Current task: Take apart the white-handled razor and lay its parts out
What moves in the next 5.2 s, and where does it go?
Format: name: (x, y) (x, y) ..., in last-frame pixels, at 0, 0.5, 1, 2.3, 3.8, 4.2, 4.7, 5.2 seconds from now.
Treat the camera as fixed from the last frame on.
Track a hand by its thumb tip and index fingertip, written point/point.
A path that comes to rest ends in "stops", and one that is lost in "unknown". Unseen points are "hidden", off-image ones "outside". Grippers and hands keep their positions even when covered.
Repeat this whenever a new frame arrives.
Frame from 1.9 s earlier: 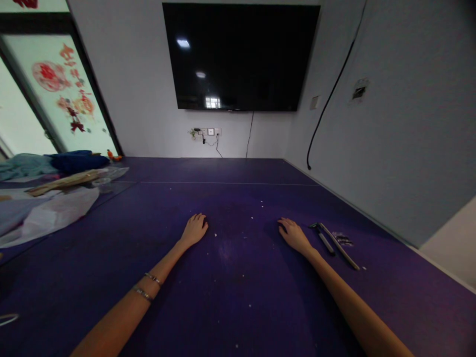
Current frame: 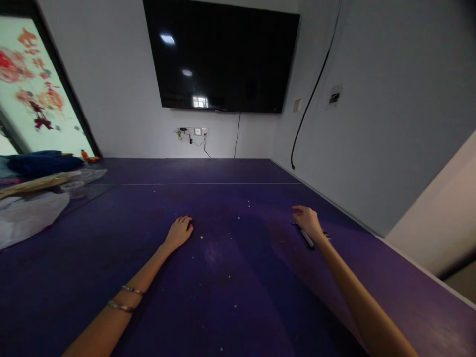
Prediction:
white and black razor handle: (307, 239) (306, 235) (303, 229) (225, 239) (225, 236) stops
dark razor head cartridge: (296, 224) (297, 222) (295, 219) (224, 223) stops
cream toothbrush: (319, 241) (319, 241) (319, 241) (319, 241) (307, 239) (246, 241) (236, 242) (237, 240)
left hand: (191, 225)/(192, 220) (191, 225)/(191, 220) (192, 223)/(193, 220) (228, 231)/(221, 238) (228, 240)/(222, 246) stops
right hand: (296, 215)/(291, 209) (307, 236)/(308, 238) (305, 234)/(304, 236) (282, 228)/(282, 233) (305, 242)/(312, 249) (246, 242)/(250, 249) (235, 242)/(239, 246) (233, 241)/(239, 246)

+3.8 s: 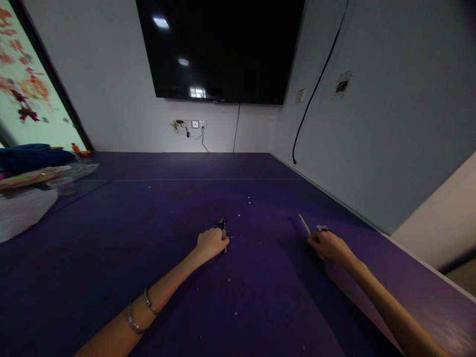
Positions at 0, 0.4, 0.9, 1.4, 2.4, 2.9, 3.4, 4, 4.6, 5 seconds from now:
cream toothbrush: (310, 236) (246, 239) (236, 240) stops
pack of spare razor blades: (324, 229) (324, 229) (324, 229) (324, 229) (324, 229) (328, 230) (295, 228) (256, 226) (248, 229) (248, 229)
left hand: (228, 238)/(222, 245) (228, 239)/(222, 244) (228, 239)/(222, 243) (228, 239)/(223, 242) (208, 219)/(205, 228) (208, 220)/(205, 229) stops
right hand: (308, 239)/(314, 247) (246, 241)/(251, 247) (235, 241)/(239, 245) (233, 240)/(239, 244) (336, 237)/(325, 224) (335, 236)/(322, 228) unknown

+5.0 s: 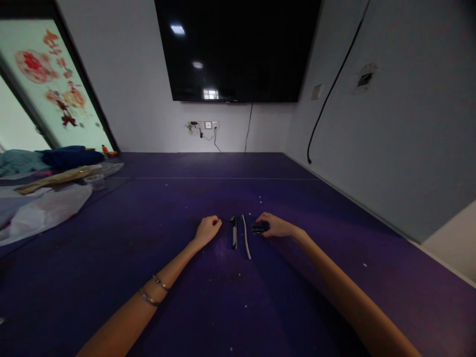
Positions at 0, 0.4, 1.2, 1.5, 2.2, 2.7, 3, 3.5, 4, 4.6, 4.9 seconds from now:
white and black razor handle: (234, 235) (234, 235) (234, 235) (234, 235) (235, 237) (228, 224) (210, 218) (209, 221) (209, 222) (210, 221) (211, 212)
dark razor head cartridge: (232, 218) (232, 218) (232, 218) (232, 218) (235, 219) (226, 208) (216, 207) (218, 212) (219, 213) (219, 214) hidden
left hand: (220, 220)/(218, 228) (220, 220)/(218, 228) (202, 216)/(200, 209) (201, 216)/(200, 210) (241, 227)/(232, 230) (229, 214)/(229, 221) (215, 209)/(217, 213) (214, 209)/(215, 218) (218, 209)/(216, 219) (217, 208)/(216, 217) (215, 202)/(219, 210)
right hand: (264, 234)/(255, 225) (265, 231)/(257, 219) (286, 222)/(284, 216) stops

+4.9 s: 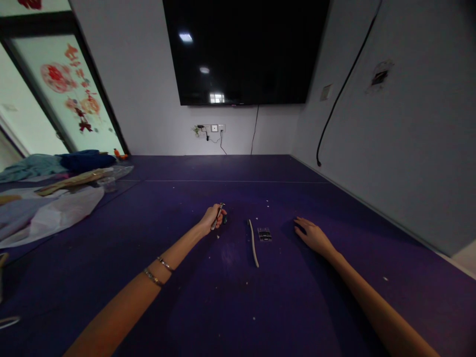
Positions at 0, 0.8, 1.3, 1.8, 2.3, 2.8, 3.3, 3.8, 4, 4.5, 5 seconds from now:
white and black razor handle: (217, 216) (237, 221) (239, 225) (244, 225) stops
cream toothbrush: (253, 244) (253, 244) (254, 244) (276, 216) (272, 220) (272, 221) (275, 216) (273, 221) (275, 217) (276, 218) (279, 218)
left hand: (221, 206)/(225, 214) (244, 217)/(239, 215) (245, 223)/(241, 223) (248, 228)/(246, 227) (249, 228)/(246, 228) stops
right hand: (295, 228)/(292, 221) (283, 226)/(281, 227) (254, 244)/(257, 249) (279, 219)/(271, 218) (277, 220)/(271, 217) (275, 220)/(269, 216) (278, 220)/(272, 216) (278, 221)/(272, 217) (278, 220)/(272, 217) (281, 220)/(274, 217) (282, 221)/(274, 218)

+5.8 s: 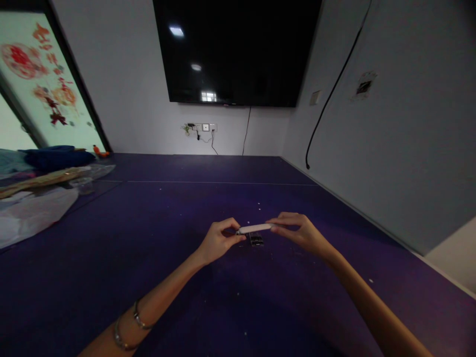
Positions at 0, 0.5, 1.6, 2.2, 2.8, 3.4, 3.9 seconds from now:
white and black razor handle: (238, 233) (239, 235) hidden (239, 232) (239, 231) (224, 224) (230, 223)
cream toothbrush: (269, 226) (268, 226) (266, 228) (269, 231) (271, 223) (263, 220) (258, 244)
left hand: (246, 237)/(242, 236) (245, 237)/(241, 237) (246, 237)/(242, 236) (245, 237)/(242, 236) (245, 236)/(241, 235) (231, 220)/(225, 225) (232, 223)/(236, 231)
right hand: (273, 228)/(266, 223) (272, 229)/(265, 224) (271, 229)/(264, 224) (272, 230)/(265, 227) (274, 226)/(268, 222) (262, 223)/(259, 219) (257, 239)/(251, 239)

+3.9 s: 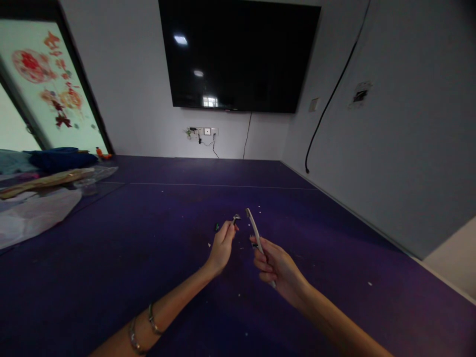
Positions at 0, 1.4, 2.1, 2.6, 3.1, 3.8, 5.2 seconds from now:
white and black razor handle: (231, 225) (236, 228) (239, 231) (236, 230) (239, 231) (244, 233) (243, 241)
cream toothbrush: (260, 245) (259, 259) (257, 267) (254, 269) (274, 224) (267, 237) (273, 236)
left hand: (233, 224)/(238, 232) (239, 228)/(241, 235) (244, 232)/(245, 236) (242, 231)/(244, 235) unknown
right hand: (258, 240)/(252, 241) (260, 257)/(252, 258) (260, 258)/(250, 260) (257, 261)/(248, 265) (274, 223)/(272, 235) (265, 234)/(268, 248) (274, 238)/(274, 242)

